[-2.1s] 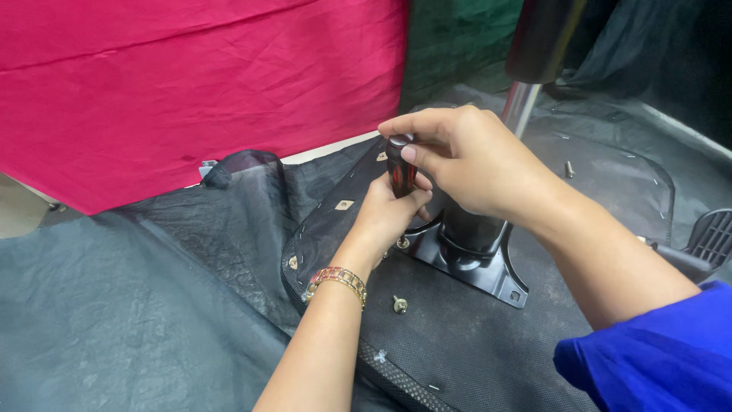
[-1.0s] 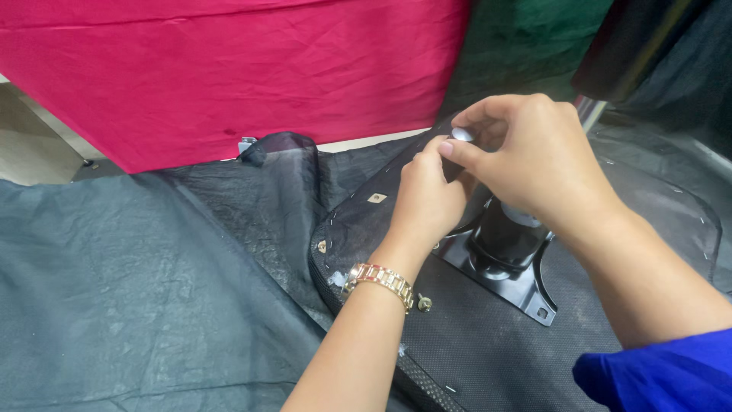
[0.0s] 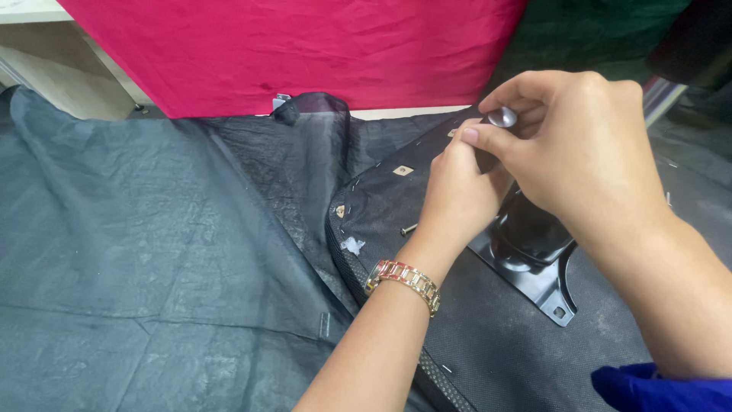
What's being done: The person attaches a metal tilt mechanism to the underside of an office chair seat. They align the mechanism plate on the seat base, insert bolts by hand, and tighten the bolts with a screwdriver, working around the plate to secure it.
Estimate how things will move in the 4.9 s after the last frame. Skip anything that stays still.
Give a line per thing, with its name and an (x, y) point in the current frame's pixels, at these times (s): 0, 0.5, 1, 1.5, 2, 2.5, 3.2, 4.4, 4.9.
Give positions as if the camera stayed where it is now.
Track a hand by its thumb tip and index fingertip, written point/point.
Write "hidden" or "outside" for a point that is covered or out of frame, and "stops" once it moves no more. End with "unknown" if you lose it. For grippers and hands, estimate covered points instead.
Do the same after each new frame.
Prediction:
left hand: (513, 155)/(497, 125) (512, 148)/(485, 115) (522, 161)/(521, 149) (520, 168)/(518, 163) (511, 168)/(512, 168) (515, 172)/(506, 176) (525, 173)/(516, 167) (502, 154)/(483, 140) (503, 164)/(500, 157)
right hand: (470, 131)/(489, 105) (488, 123)/(474, 100) (482, 129)/(478, 101) (508, 130)/(500, 98) (492, 124)/(517, 98) (494, 122)/(507, 98) (511, 124)/(520, 98) (494, 120)/(492, 94) (493, 129)/(480, 105)

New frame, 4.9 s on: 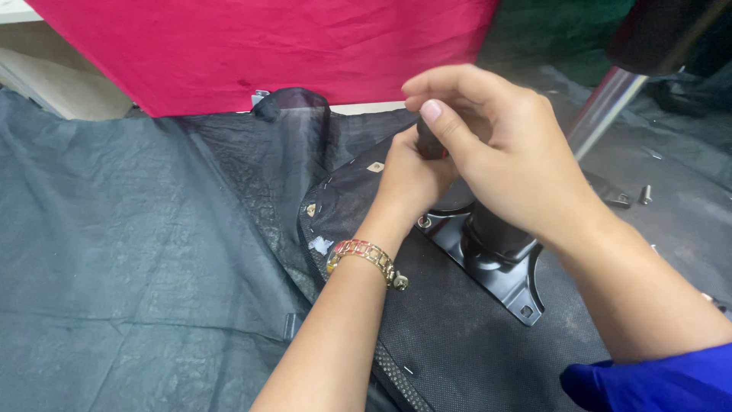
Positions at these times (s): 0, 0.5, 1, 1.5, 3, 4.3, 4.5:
black and red screwdriver: (430, 149) (453, 145) (457, 144) (446, 144) (450, 141) (449, 155) (447, 157)
left hand: (463, 151)/(461, 145) (482, 137)/(473, 129) (483, 147)/(479, 146) (472, 150)/(469, 154) (484, 162)/(479, 169) (457, 165)/(467, 156) (452, 167)/(466, 152)
right hand: (429, 116)/(416, 93) (460, 92)/(458, 77) (463, 99)/(458, 77) (456, 110)/(441, 81) (441, 105)/(437, 66) (454, 115)/(473, 76) (458, 124)/(462, 84)

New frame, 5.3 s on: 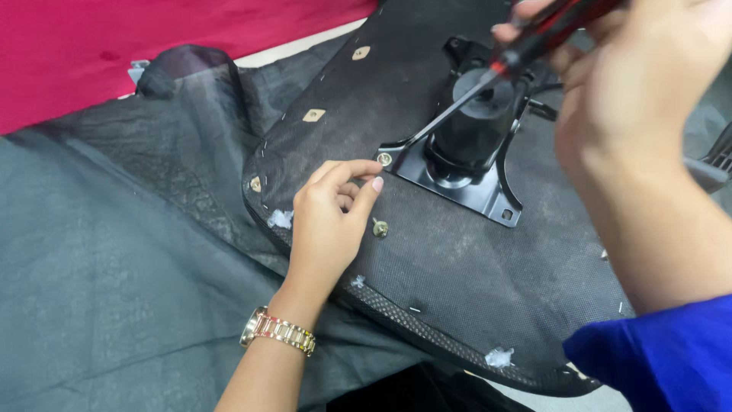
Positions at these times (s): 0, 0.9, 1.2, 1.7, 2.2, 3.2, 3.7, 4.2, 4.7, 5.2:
black and red screwdriver: (511, 59) (547, 142) (595, 172) (595, 179) (554, 180) (594, 190) (534, 166) (420, 85) (408, 84) (403, 85)
short brass bolt with washer: (380, 228) (411, 218) (485, 198) (474, 181) (447, 177) (482, 178) hidden hidden hidden hidden
left hand: (378, 183)/(378, 167) (419, 222)/(410, 206) (489, 201)/(483, 188) (472, 180)/(469, 176) (445, 180)/(435, 181) (483, 179)/(467, 178) (410, 182)/(411, 168) (381, 145)/(375, 126) (395, 148)/(388, 139) (399, 142)/(384, 138)
right hand: outside/(621, 7) (521, 148)/(530, 133) (521, 157)/(526, 139) (514, 181)/(536, 172) (538, 209)/(535, 192) (531, 207)/(537, 190) (503, 190)/(499, 141) (405, 1)/outside (388, 8)/outside (371, 46)/outside

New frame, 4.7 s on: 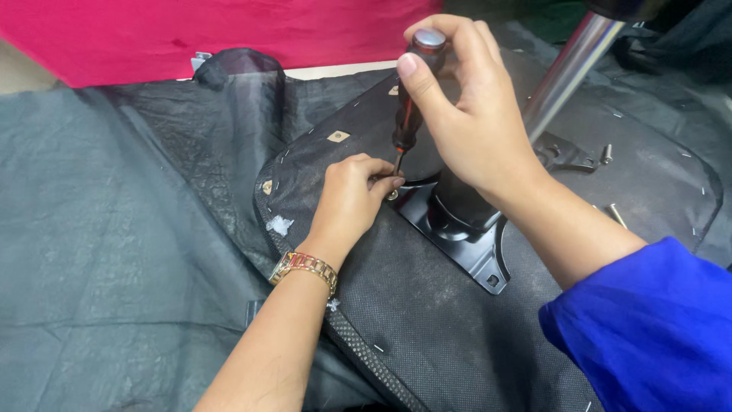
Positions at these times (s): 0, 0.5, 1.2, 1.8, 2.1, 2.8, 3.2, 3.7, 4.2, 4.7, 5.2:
left hand: (398, 182)/(394, 172) (402, 178)/(390, 170) (405, 179)/(389, 182) (404, 175)/(383, 187) (406, 179)/(384, 185) (405, 183)/(383, 183) (403, 182)/(384, 182) (406, 184)/(381, 182) (406, 190)/(389, 189) stops
right hand: (399, 60)/(414, 28) (377, 88)/(384, 41) (383, 88)/(399, 36) (397, 76)/(399, 27) (390, 80)/(404, 29) (398, 62)/(408, 18) (394, 73)/(401, 26) (390, 74)/(399, 34) (399, 62)/(396, 10) (404, 68)/(402, 15) (397, 80)/(402, 18)

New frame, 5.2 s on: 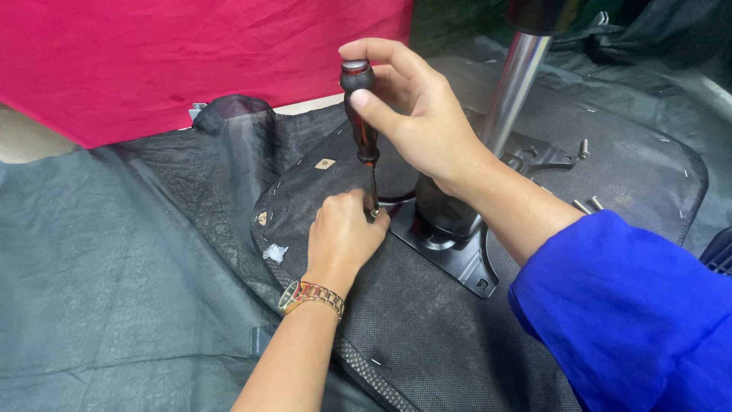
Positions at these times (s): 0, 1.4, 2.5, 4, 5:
right hand: (349, 111)/(347, 57) (363, 88)/(359, 48) (346, 107)/(351, 57) (360, 94)/(358, 51) (360, 84)/(359, 44)

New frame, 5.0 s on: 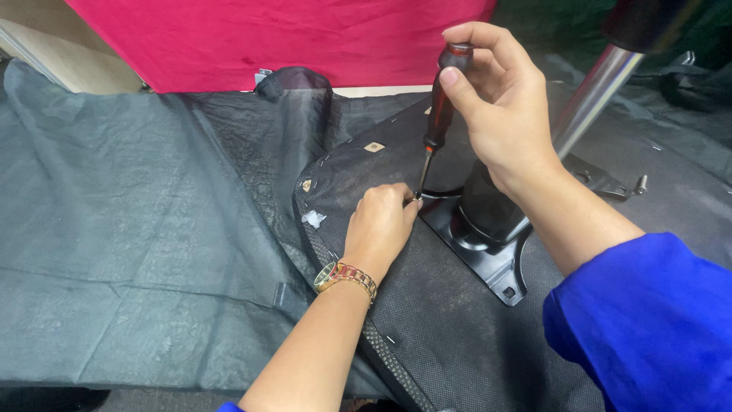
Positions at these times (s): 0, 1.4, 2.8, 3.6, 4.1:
black and red screwdriver: (435, 133) (547, 201) (558, 273) (555, 280) (571, 260)
short brass bolt with washer: hidden hidden hidden (423, 245) (510, 253)
black metal tilt mechanism with gas cylinder: (494, 207) (486, 211) (511, 209) (506, 206) (523, 213)
left hand: (419, 203)/(411, 203) (447, 228)/(419, 189) (450, 235)/(409, 205) (418, 234)/(413, 220) (499, 234)/(507, 228)
right hand: (437, 73)/(445, 33) (485, 177)/(509, 179) (506, 256)/(515, 236) (502, 261)/(519, 242) (517, 278)/(514, 247)

